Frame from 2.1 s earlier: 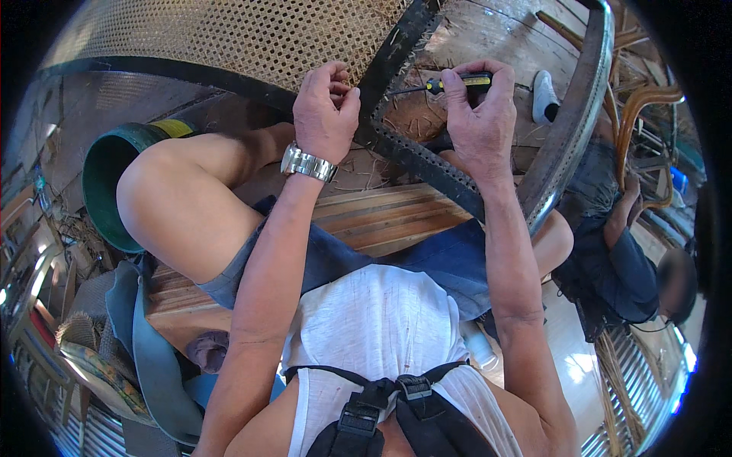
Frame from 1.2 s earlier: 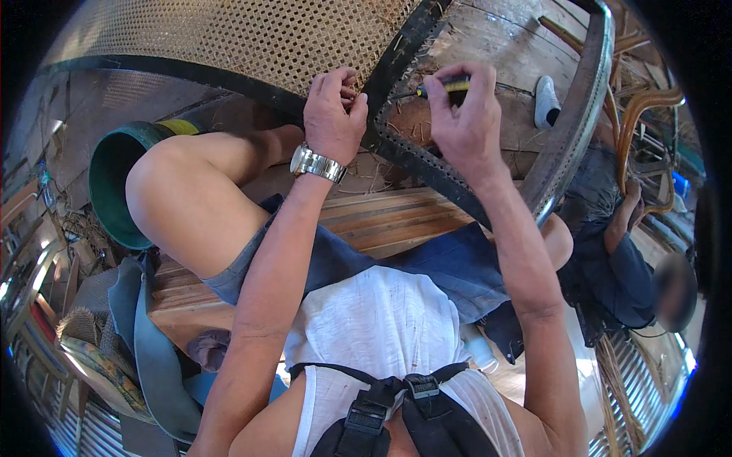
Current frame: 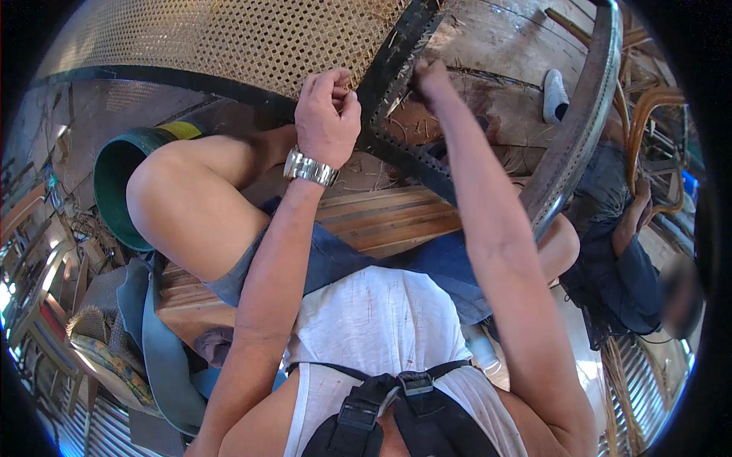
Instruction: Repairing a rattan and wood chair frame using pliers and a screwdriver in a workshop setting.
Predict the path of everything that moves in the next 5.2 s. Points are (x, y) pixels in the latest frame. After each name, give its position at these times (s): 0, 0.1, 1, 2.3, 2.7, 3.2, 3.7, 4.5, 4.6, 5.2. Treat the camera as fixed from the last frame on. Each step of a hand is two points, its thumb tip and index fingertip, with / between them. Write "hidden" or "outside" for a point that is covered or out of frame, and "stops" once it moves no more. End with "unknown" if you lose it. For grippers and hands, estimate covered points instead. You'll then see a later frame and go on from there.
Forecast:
black and yellow screwdriver: (414, 82) (450, 94) (549, 184) (462, 105) (440, 96) (418, 113) (445, 107) (444, 103) (441, 99) (473, 80)
left hand: (365, 93)/(361, 72) (411, 91)/(407, 69) (419, 148)/(403, 132) (364, 94)/(359, 85) (371, 116)/(365, 93) (372, 119)/(366, 95) (375, 116)/(367, 94) (372, 114)/(366, 90) (371, 113)/(366, 89) (387, 134)/(381, 108)
right hand: (432, 57)/(429, 62) (469, 65)/(461, 64) (579, 143)/(569, 127) (480, 95)/(491, 93) (447, 84)/(468, 81) (421, 111)/(449, 101) (466, 95)/(468, 101) (462, 91)/(469, 93) (462, 89)/(463, 92) (522, 76)/(501, 69)

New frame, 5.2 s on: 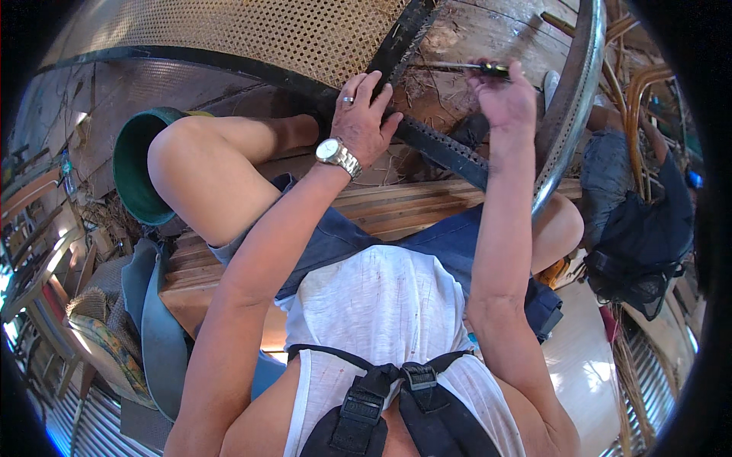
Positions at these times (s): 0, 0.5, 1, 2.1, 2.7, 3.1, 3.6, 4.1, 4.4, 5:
black and yellow screwdriver: (471, 67) (429, 56) (414, 52) (394, 52) (476, 80) (446, 119) (436, 112) (433, 103) (439, 93) (441, 104)
left hand: (396, 114)/(389, 91) (402, 122)/(402, 105) (403, 123)/(400, 109) (406, 123)/(396, 104) (404, 124)/(396, 91) (384, 99)/(373, 83) (376, 97)/(368, 77) (382, 118)/(372, 75) (375, 128)/(374, 75) (384, 120)/(373, 73)
right hand: (514, 61)/(496, 56) (469, 11)/(458, 44) (423, 5)/(424, 38) (368, 7)/(377, 23) (497, 64)/(480, 77) (458, 121)/(457, 116) (442, 116)/(441, 111) (440, 103)/(441, 99) (447, 90)/(446, 90) (450, 106)/(452, 101)

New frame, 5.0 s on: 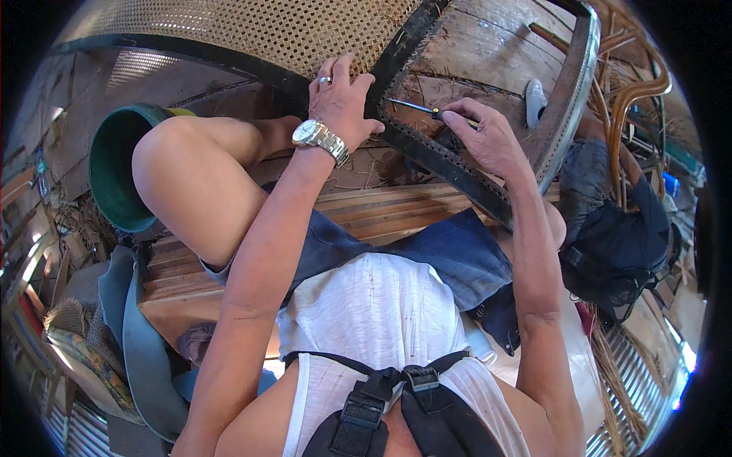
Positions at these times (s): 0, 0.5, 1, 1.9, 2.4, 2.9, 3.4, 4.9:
black and yellow screwdriver: (438, 114) (438, 112) (439, 112) (442, 109) (434, 95) (410, 107) (385, 120) (526, 108)
left hand: (377, 126)/(370, 78) (378, 126)/(372, 79) (380, 126)/(373, 79) (380, 125)/(373, 78) (382, 123)/(374, 78) (363, 94)/(365, 74) (344, 73)/(335, 65) (366, 91)/(358, 86)
right hand: (448, 117)/(448, 112) (450, 112)/(450, 111) (449, 112)/(450, 109) (453, 106)/(453, 112) (439, 97)/(451, 93) (377, 133)/(377, 117) (365, 154)/(364, 146) (524, 113)/(528, 97)

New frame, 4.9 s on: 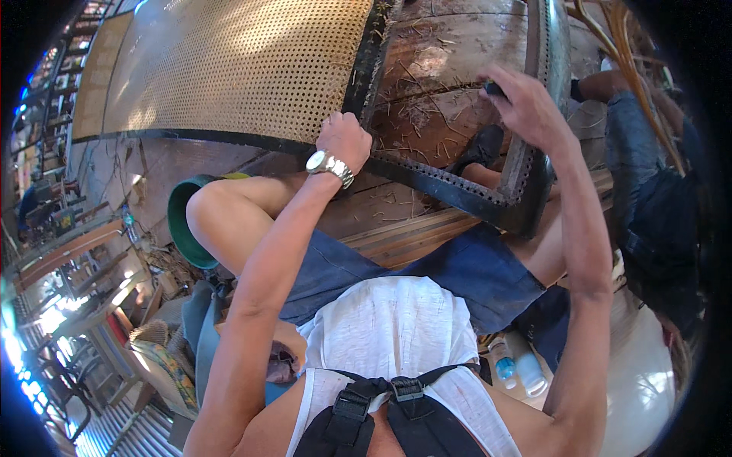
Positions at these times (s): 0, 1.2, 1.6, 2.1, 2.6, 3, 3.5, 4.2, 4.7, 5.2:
black and yellow screwdriver: (487, 87) (474, 66) (473, 66) (480, 67) (527, 215) (533, 296) hidden hidden hidden hidden
left hand: (356, 132)/(349, 130) (396, 68)/(364, 38) (405, 53)/(384, 17) (379, 30)/(370, 17) (368, 37)/(363, 27) (345, 30)/(341, 29) (247, 104)/(309, 92) (232, 291)/(248, 270) (250, 355)/(240, 363) (206, 239)/(193, 242)
right hand: (489, 93)/(483, 74) (478, 73)/(480, 62) stops

